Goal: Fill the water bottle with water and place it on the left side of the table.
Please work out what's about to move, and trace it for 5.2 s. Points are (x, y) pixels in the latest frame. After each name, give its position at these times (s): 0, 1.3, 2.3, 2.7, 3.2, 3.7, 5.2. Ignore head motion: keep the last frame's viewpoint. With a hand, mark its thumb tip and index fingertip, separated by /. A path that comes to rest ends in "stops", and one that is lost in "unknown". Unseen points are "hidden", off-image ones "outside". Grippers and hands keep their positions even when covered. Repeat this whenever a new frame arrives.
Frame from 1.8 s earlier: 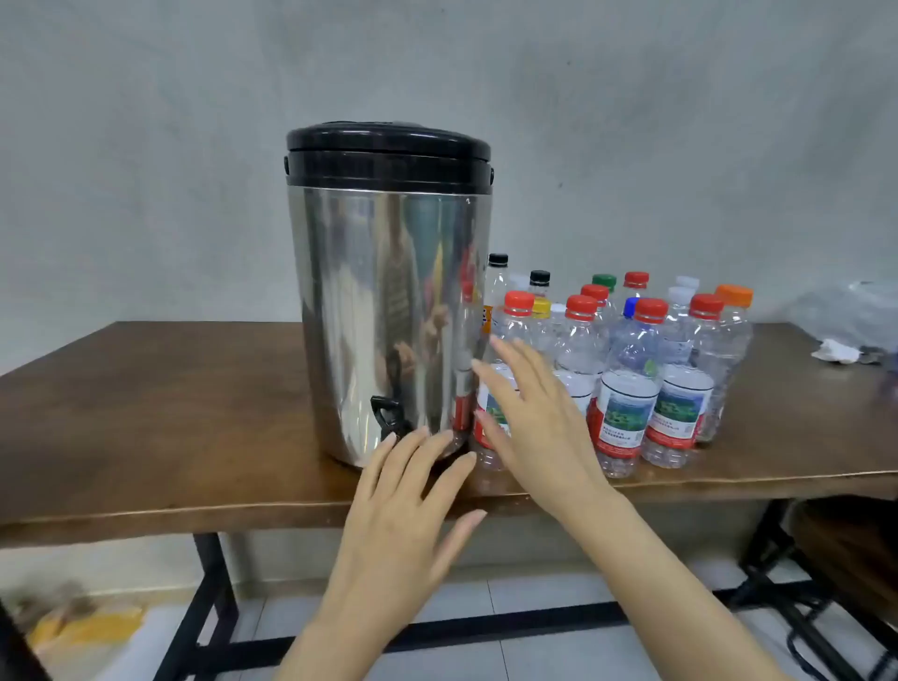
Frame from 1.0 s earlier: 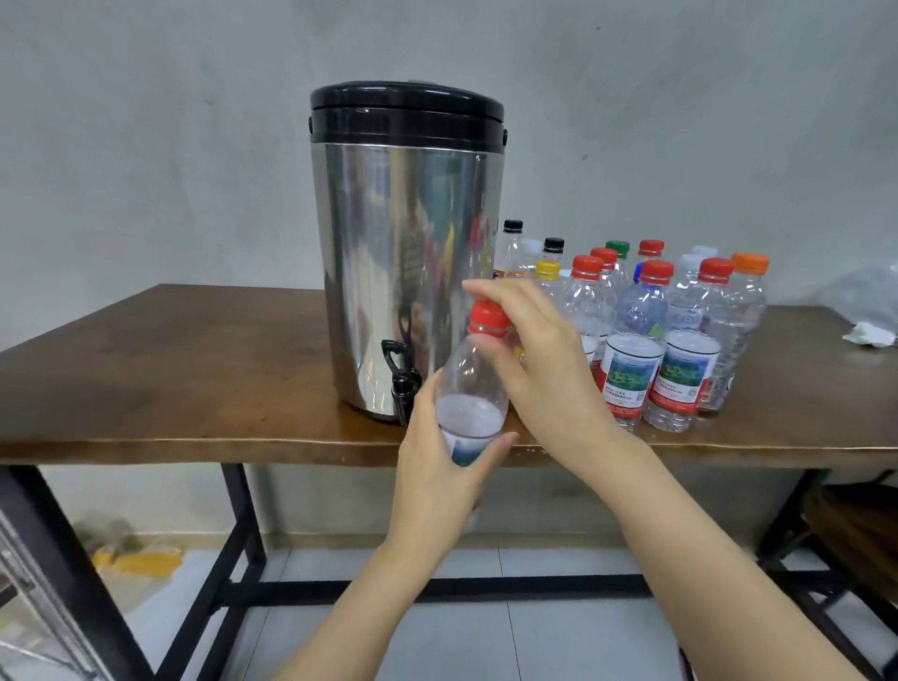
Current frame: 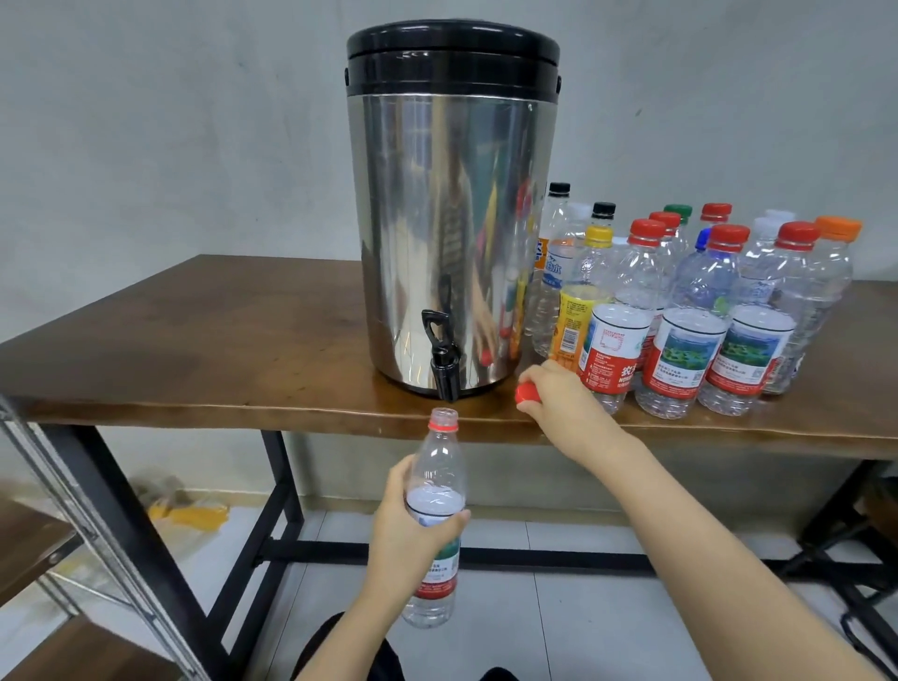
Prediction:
clear water bottle with red and white label: (435, 517) (448, 472) stops
red bottle cap: (528, 393) hidden hidden (500, 395) stops
black dispenser tap lever: (438, 326) (432, 347) (459, 362) stops
left hand: (469, 519)/(430, 459) (471, 475)/(425, 407) (468, 480)/(437, 410) stops
right hand: (518, 400)/(519, 378) (443, 347)/(432, 337) (463, 360)/(468, 371) (462, 363)/(466, 374) (464, 361)/(465, 372) (461, 362)/(466, 373) (452, 364)/(466, 375)

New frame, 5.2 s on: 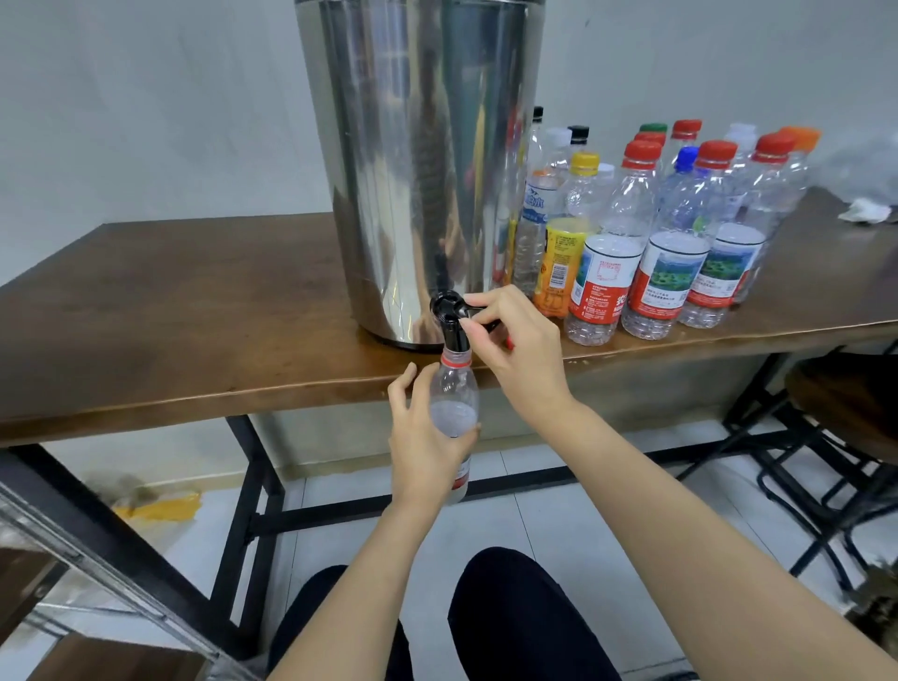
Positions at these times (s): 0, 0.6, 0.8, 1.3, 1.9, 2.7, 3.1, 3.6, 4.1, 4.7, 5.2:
clear water bottle with red and white label: (453, 421) (460, 421) (462, 423) (461, 420) (464, 421) (464, 422) (463, 421) (462, 421) (462, 430) (421, 450) (380, 460)
red bottle cap: (511, 343) hidden hidden hidden hidden hidden hidden hidden (515, 340) (445, 337) (374, 367)
black dispenser tap lever: (473, 315) (476, 315) (477, 315) (477, 315) (478, 314) (478, 314) (476, 313) (444, 274) stops
left hand: (479, 428)/(445, 368) (488, 422)/(444, 366) (490, 422)/(443, 366) (488, 420)/(442, 362) (490, 420)/(441, 361) (490, 421)/(446, 360) (491, 419)/(441, 361) (490, 423)/(442, 363) (490, 430)/(443, 369) (450, 451)/(406, 383) (415, 459)/(363, 384)
right hand: (466, 316)/(476, 325) (465, 317)/(475, 326) (465, 318)/(473, 325) (466, 318)/(472, 323) (465, 319)/(473, 322) (487, 324)/(474, 315) (487, 327)/(475, 318) (431, 267)/(428, 276) (510, 345)/(500, 326) (444, 349)/(414, 317) (363, 383)/(351, 360)

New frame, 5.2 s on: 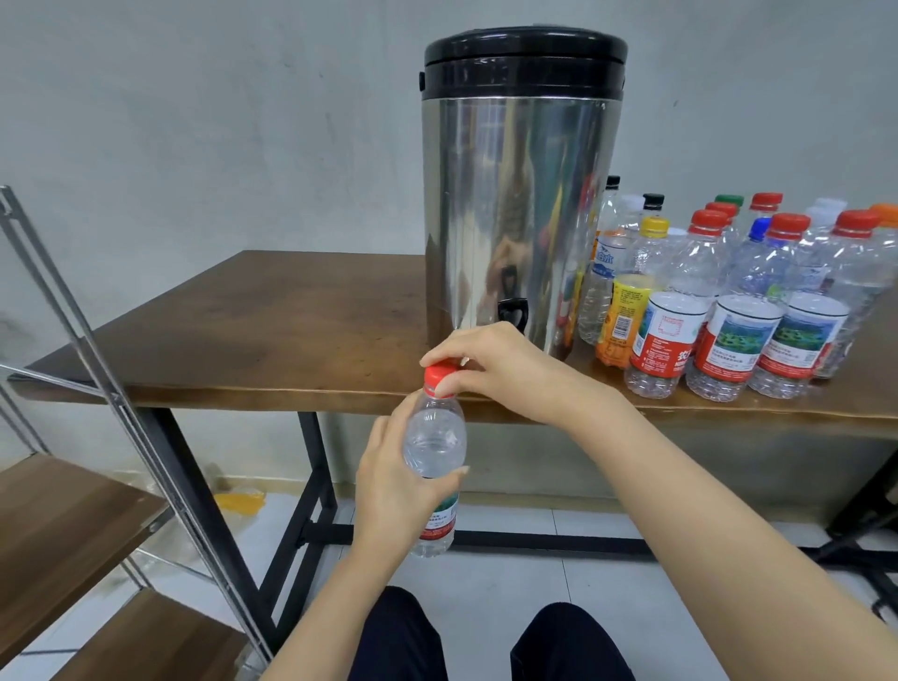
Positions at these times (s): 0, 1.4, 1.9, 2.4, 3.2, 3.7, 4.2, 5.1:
clear water bottle with red and white label: (435, 461) (307, 269) stops
red bottle cap: (442, 376) (295, 194) stops
clear water bottle with red and white label: (678, 310) (678, 310) (678, 310) (678, 310) (678, 310) (639, 360) (558, 430) (505, 470)
red bottle cap: (709, 219) (709, 219) (709, 219) (709, 219) (709, 219) (661, 266) (580, 351) (576, 380)
left hand: (464, 470)/(429, 393) (331, 261)/(282, 222) (325, 294)/(279, 256) (409, 350)/(412, 324) (603, 403)/(603, 385) (691, 397)/(624, 325) (595, 447)/(554, 391) (539, 452)/(496, 417)
right hand: (430, 391)/(423, 372) (345, 354)/(359, 348) (349, 348)/(369, 362) (460, 350)/(449, 339) (676, 242)/(700, 202) (645, 280)/(651, 252) (570, 359)/(560, 336) (558, 359)/(562, 333)

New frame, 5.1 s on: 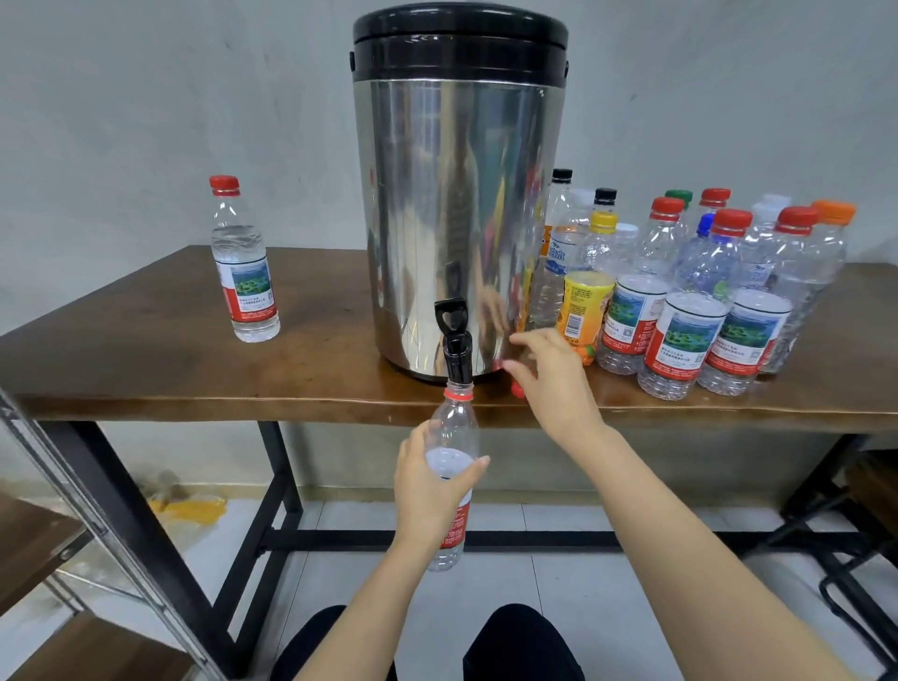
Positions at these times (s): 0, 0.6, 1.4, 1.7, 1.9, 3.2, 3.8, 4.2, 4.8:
black dispenser tap lever: (452, 315) (454, 328) (471, 358) (481, 350) (482, 344) stops
left hand: (486, 458)/(444, 422) (493, 453)/(449, 408) stops
right hand: (506, 360)/(511, 333) (462, 331)/(455, 320) (434, 379)/(469, 364) (466, 357)/(475, 356) (477, 354)/(479, 356) (483, 348)/(480, 353) stops

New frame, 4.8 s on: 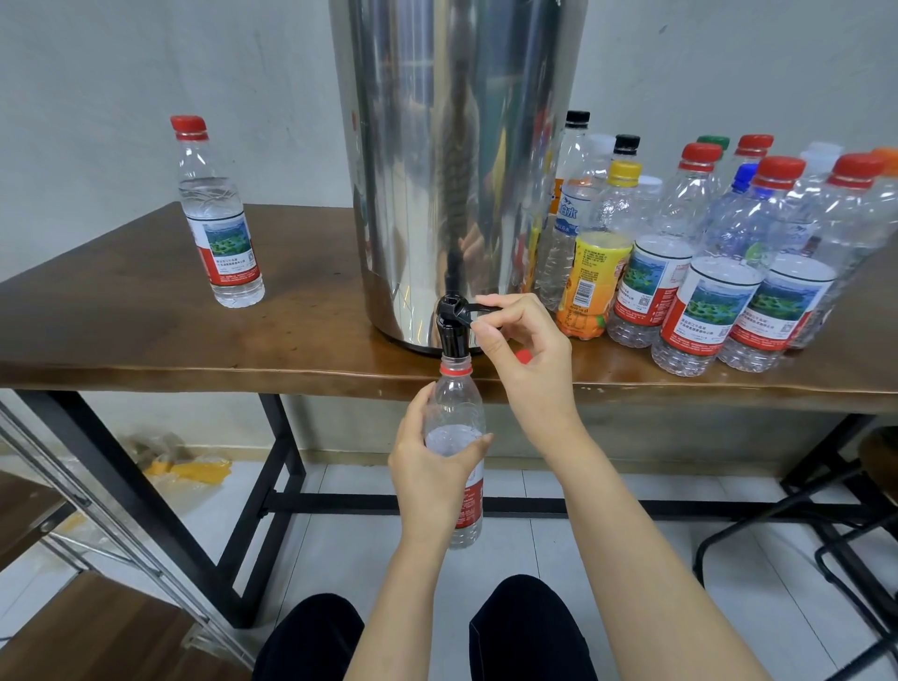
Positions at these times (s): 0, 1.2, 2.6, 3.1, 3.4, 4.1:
black dispenser tap lever: (480, 312) (481, 311) (481, 314) (477, 319) (459, 308) (444, 280)
right hand: (479, 318)/(478, 321) (479, 320)/(479, 321) (476, 328)/(476, 323) (480, 331)/(475, 323) (459, 307)/(456, 304) (513, 295)/(505, 299)

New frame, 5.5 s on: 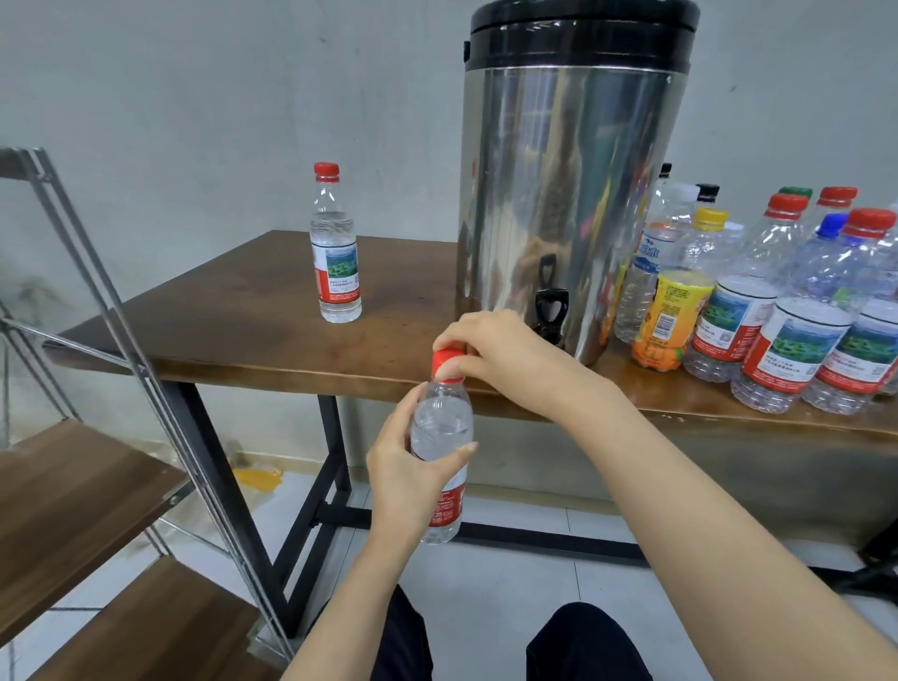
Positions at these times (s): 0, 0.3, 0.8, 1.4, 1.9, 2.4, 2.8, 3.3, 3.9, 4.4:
clear water bottle with red and white label: (442, 449) (398, 408) (294, 270) (283, 258) stops
red bottle cap: (448, 364) (388, 317) (282, 179) (265, 175) stops
yellow-capped juice bottle: (681, 298) (681, 298) (681, 298) (681, 298) (681, 298) (681, 298) (681, 298) (681, 298) (665, 299) (638, 367)
left hand: (474, 446)/(432, 385) (427, 402)/(384, 347) (321, 249)/(266, 212) (318, 315)/(272, 282) (312, 305)/(279, 281) (369, 363)/(355, 332) (579, 424)/(585, 399) (630, 412)/(629, 388) (619, 412)/(622, 389) (718, 416)/(628, 340)
right hand: (433, 369)/(433, 353) (402, 320)/(403, 303) (384, 353)/(396, 355) (389, 348)/(404, 361) (387, 351)/(402, 363) (417, 378)/(418, 378) (615, 397)/(605, 402) (702, 281)/(704, 237) (685, 236)/(684, 225) (669, 300)/(666, 262)

